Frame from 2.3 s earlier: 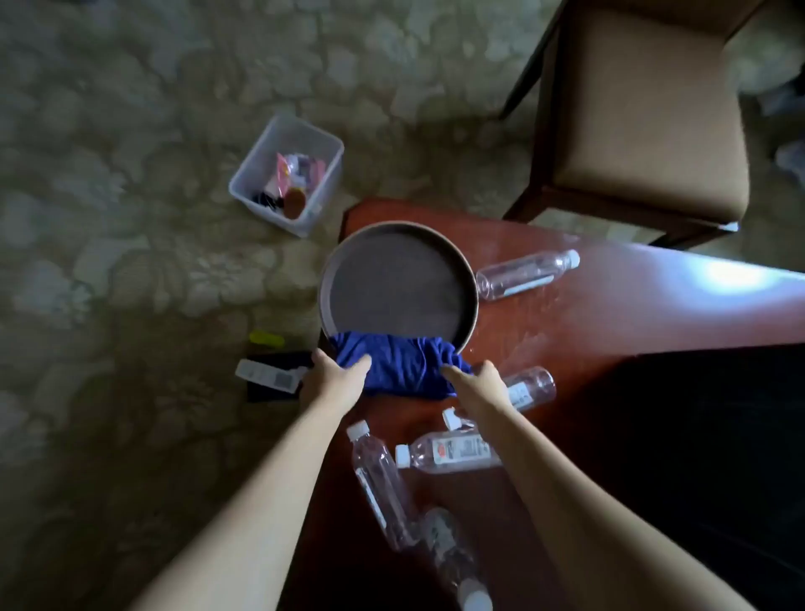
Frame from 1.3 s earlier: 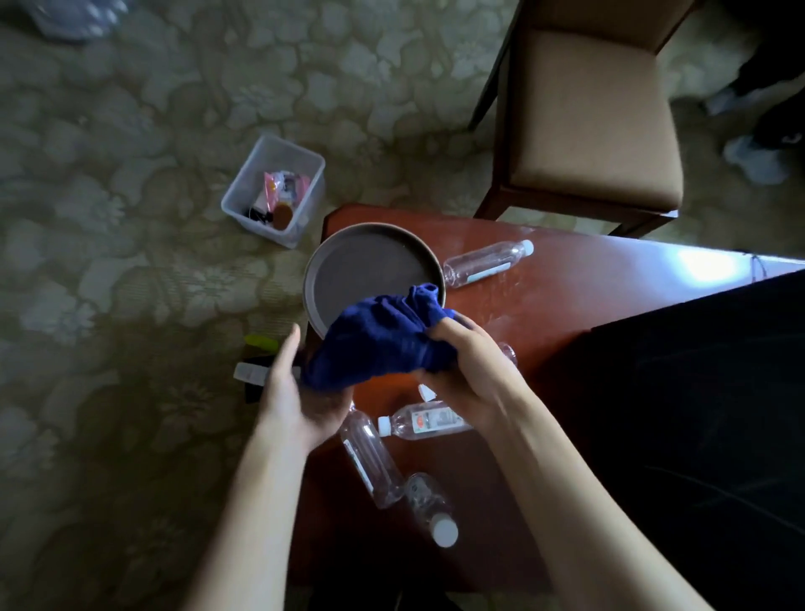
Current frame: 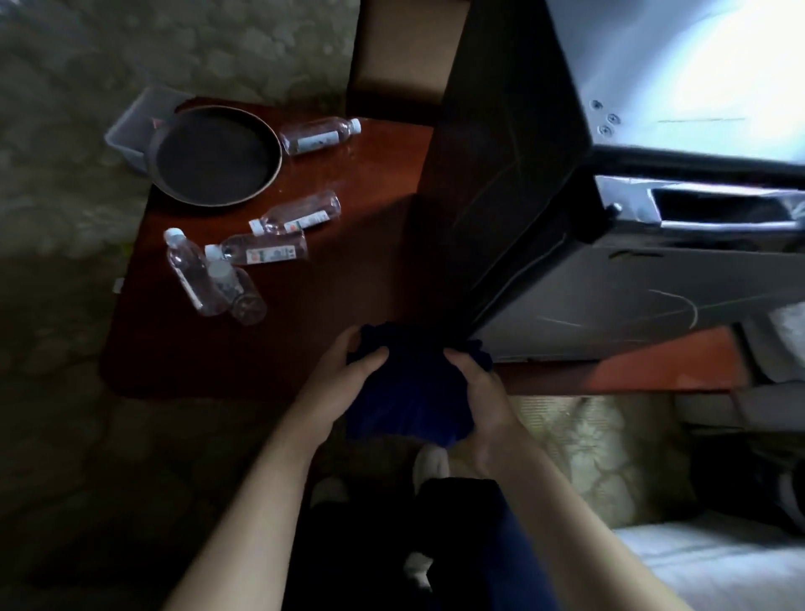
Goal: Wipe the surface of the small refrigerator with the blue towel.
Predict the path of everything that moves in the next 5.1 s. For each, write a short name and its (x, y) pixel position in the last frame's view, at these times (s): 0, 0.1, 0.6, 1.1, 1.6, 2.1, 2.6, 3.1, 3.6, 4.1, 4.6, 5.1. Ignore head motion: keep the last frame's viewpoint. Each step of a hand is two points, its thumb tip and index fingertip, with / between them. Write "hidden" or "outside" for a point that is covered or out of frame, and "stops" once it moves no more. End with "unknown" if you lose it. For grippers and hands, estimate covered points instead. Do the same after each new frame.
blue towel: (413, 385) (420, 407) (464, 401) (479, 401) (468, 385) (480, 381) (484, 380) (479, 384) (507, 382) (458, 377) (526, 384) (515, 385)
left hand: (392, 340)/(371, 320) (396, 359)/(372, 339) (451, 373)/(424, 370) (458, 388)/(438, 364) (456, 370)/(417, 344) (463, 366)/(430, 343) (472, 367)/(432, 367) (474, 374)/(444, 372) (495, 367)/(459, 362) (446, 364)/(414, 359) (519, 365)/(499, 358) (507, 369)/(485, 360)
right hand: (438, 348)/(437, 352) (446, 361)/(443, 368) (490, 379)/(481, 368) (504, 389)/(494, 370) (480, 372)/(481, 362) (493, 362)/(499, 359) (504, 363)/(507, 363) (498, 365)/(495, 356) (527, 377)/(527, 370) (472, 378)/(474, 385) (544, 383)/(549, 386) (531, 385)/(536, 384)

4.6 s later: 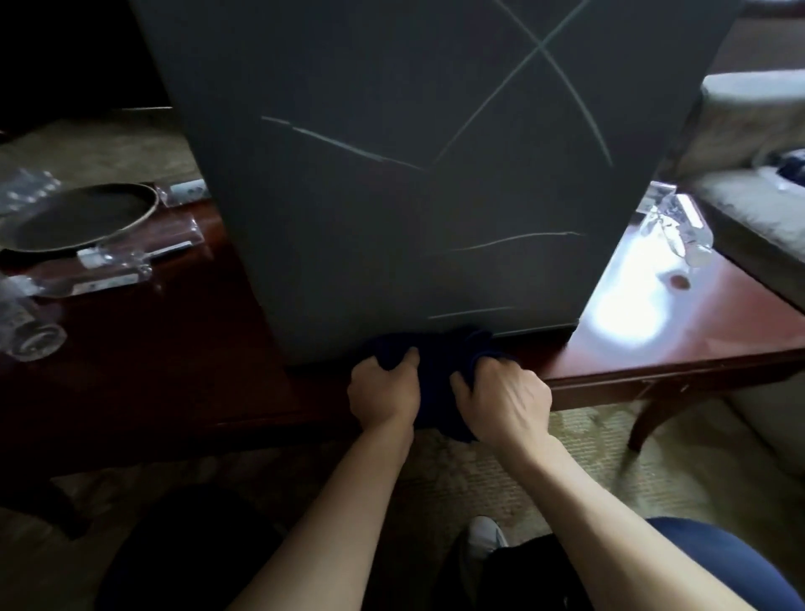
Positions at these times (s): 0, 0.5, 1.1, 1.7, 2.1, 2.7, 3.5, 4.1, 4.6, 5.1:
blue towel: (435, 375) (417, 379) (545, 357) (525, 358) (551, 352) (472, 323) (535, 270) (378, 271) (317, 324) (240, 126)
left hand: (412, 342)/(392, 350) (391, 350)/(368, 353) (520, 329)/(498, 343) (498, 328)/(470, 345) (514, 330)/(493, 340) (427, 295)/(406, 307) (490, 238)/(485, 260) (313, 228)/(324, 262) (246, 276)/(261, 297) (122, 55)/(150, 90)
right hand: (455, 361)/(475, 373) (436, 369)/(454, 375) (568, 337)/(590, 354) (557, 332)/(569, 343) (581, 325)/(584, 341) (509, 282)/(507, 293) (583, 234)/(584, 231) (431, 226)/(439, 236) (365, 278)/(369, 283) (316, 65)/(327, 74)

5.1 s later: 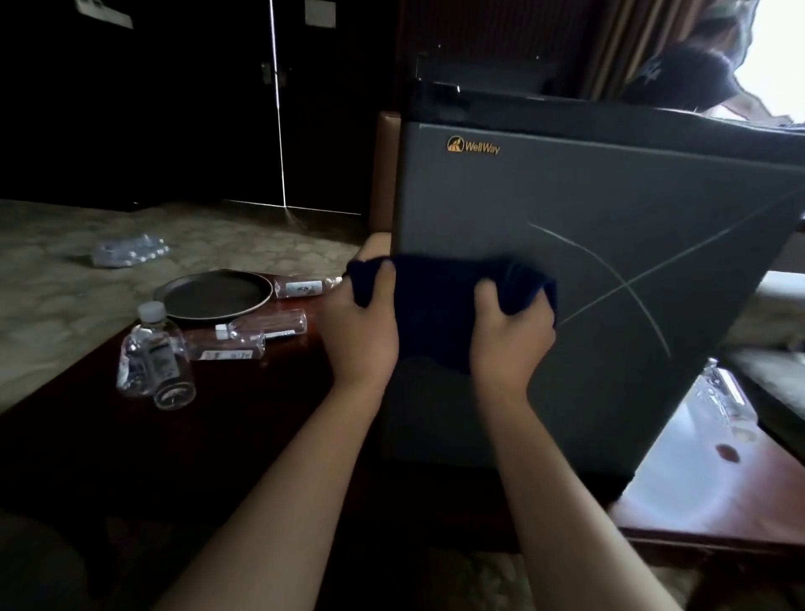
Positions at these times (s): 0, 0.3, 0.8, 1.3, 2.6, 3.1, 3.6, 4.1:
blue towel: (438, 306) (436, 362) (481, 218) (506, 190) (522, 187) (542, 190) (558, 191) (770, 214)
left hand: (388, 263)/(398, 283) (385, 319)/(391, 342) (427, 155)/(432, 184) (426, 118)/(429, 141) (458, 118)/(462, 140) (494, 123)/(489, 149) (506, 124)/(503, 147) (712, 145)/(703, 175)
right hand: (490, 280)/(495, 286) (484, 331)/(489, 337) (541, 173)/(549, 189) (558, 145)/(550, 171) (586, 136)/(580, 170) (591, 156)/(611, 178) (618, 153)/(632, 181) outside

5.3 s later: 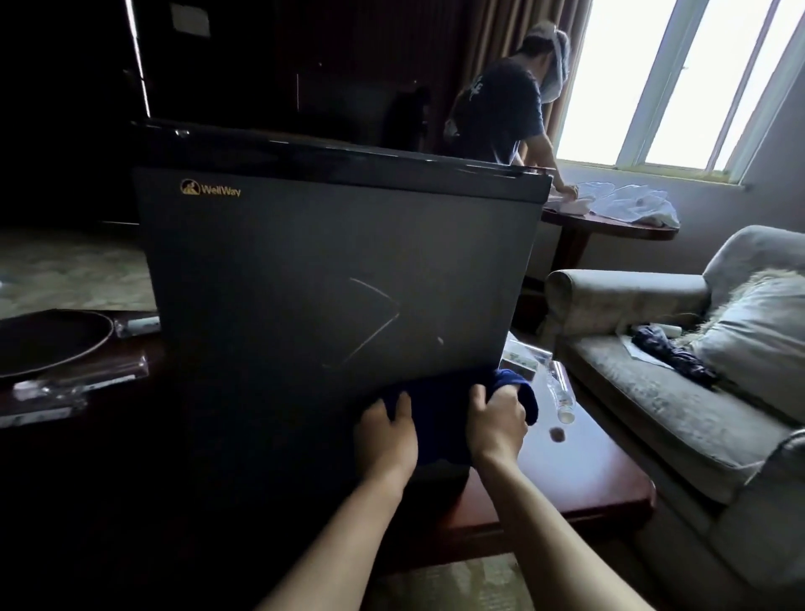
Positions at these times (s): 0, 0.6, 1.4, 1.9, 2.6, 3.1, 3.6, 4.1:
blue towel: (444, 413) (407, 352) (312, 317) (320, 490) (441, 493) (417, 246) (291, 451) (277, 527)
left hand: (399, 389)/(389, 395) (358, 326)/(364, 339) (244, 283)/(265, 311) (279, 471)/(251, 474) (402, 462)/(396, 468) (348, 193)/(358, 236) (239, 426)/(250, 437) (215, 514)/(221, 524)
right hand: (486, 386)/(489, 398) (456, 324)/(468, 328) (371, 280)/(388, 275) (363, 466)/(372, 462) (473, 466)/(473, 470) (481, 205)/(489, 213) (342, 422)/(353, 418) (320, 500)/(341, 500)

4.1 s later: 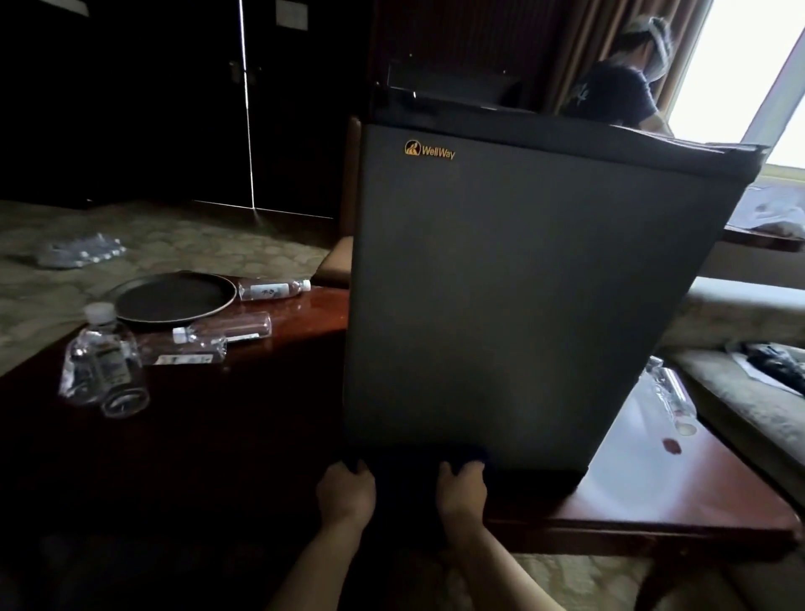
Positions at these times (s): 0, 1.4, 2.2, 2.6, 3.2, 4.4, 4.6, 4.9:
blue towel: (406, 485) (458, 202) (437, 124) (427, 72) (408, 69) (444, 73) (506, 90) (653, 112)
left hand: (357, 462)/(357, 473) (375, 138)/(389, 174) (362, 37)/(373, 72) (381, 22)/(360, 57) (368, 36)/(349, 46) (403, 39)/(384, 51) (459, 56)/(436, 76) (593, 77)/(567, 101)
right hand: (445, 467)/(461, 471) (524, 144)/(528, 169) (495, 68)/(502, 89) (453, 27)/(489, 73) (433, 36)/(467, 69) (456, 47)/(468, 71) (518, 58)/(531, 79) (656, 89)/(678, 99)

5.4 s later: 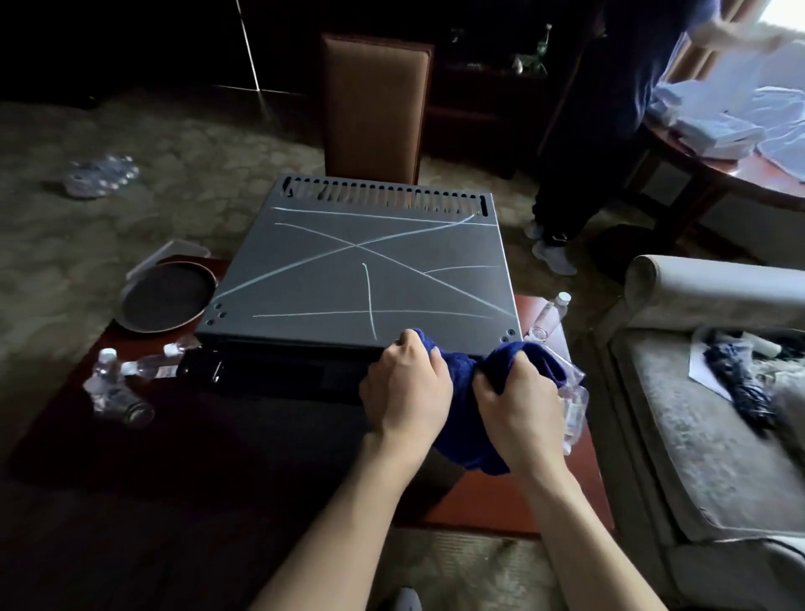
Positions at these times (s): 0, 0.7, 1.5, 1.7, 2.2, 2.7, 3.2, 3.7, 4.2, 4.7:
blue towel: (467, 403) (355, 389) (486, 391) (490, 392) (491, 347) (481, 284) (470, 214) (466, 274) (463, 255) (463, 209)
left hand: (432, 341)/(417, 349) (324, 337)/(309, 357) (453, 341)/(438, 359) (455, 340)/(443, 362) (453, 294)/(444, 308) (448, 242)/(436, 254) (458, 175)/(435, 190) (457, 236)/(423, 244) (454, 222)/(430, 234) (456, 182)/(437, 186)
right hand: (480, 367)/(499, 376) (386, 352)/(395, 354) (507, 350)/(524, 361) (510, 357)/(521, 367) (496, 303)/(521, 331) (483, 247)/(508, 265) (472, 181)/(489, 196) (467, 238)/(493, 254) (480, 227)/(496, 234) (474, 184)/(485, 183)

